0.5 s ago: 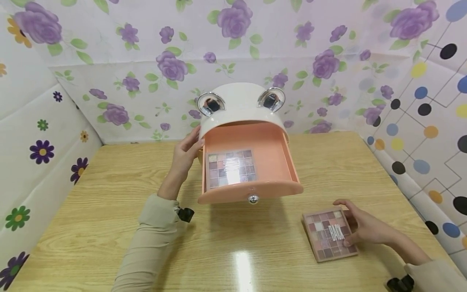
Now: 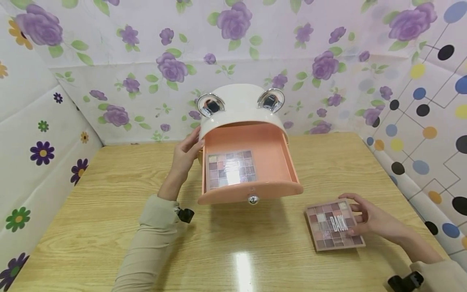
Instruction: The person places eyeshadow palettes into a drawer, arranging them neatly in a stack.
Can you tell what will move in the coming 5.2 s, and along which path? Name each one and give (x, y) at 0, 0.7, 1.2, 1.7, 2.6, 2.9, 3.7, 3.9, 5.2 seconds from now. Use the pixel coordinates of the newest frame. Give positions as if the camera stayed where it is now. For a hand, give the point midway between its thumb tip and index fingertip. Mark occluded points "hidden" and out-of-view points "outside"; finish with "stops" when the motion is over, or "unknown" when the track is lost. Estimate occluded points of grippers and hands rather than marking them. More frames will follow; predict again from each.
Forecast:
pink eyeshadow palette with BACK lettering: (334, 225) (344, 204) (346, 182) (333, 157) (290, 146) (273, 148) (244, 157) (239, 160) (231, 167)
right hand: (338, 211) (349, 192) (352, 171) (340, 148) (298, 136) (281, 137) (252, 146) (248, 150) (257, 152)

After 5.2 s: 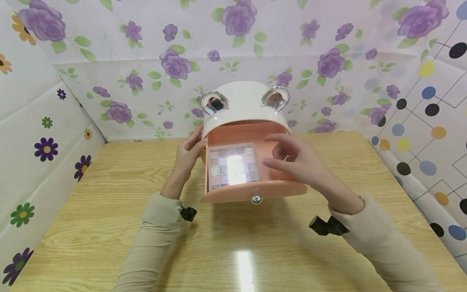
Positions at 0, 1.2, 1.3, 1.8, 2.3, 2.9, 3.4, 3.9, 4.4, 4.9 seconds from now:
pink eyeshadow palette with BACK lettering: (234, 166) (234, 166) (234, 166) (234, 166) (234, 166) (234, 159) (233, 155) (232, 147) (231, 141) (230, 134)
peach drawer with silver knob: (253, 166) (253, 166) (253, 166) (253, 166) (253, 166) (253, 162) (253, 158) (251, 154) (249, 150) (248, 145)
right hand: (261, 151) (264, 201) (261, 203) (252, 202) (252, 200) (252, 192) (251, 184) (248, 175) (247, 167) (245, 159)

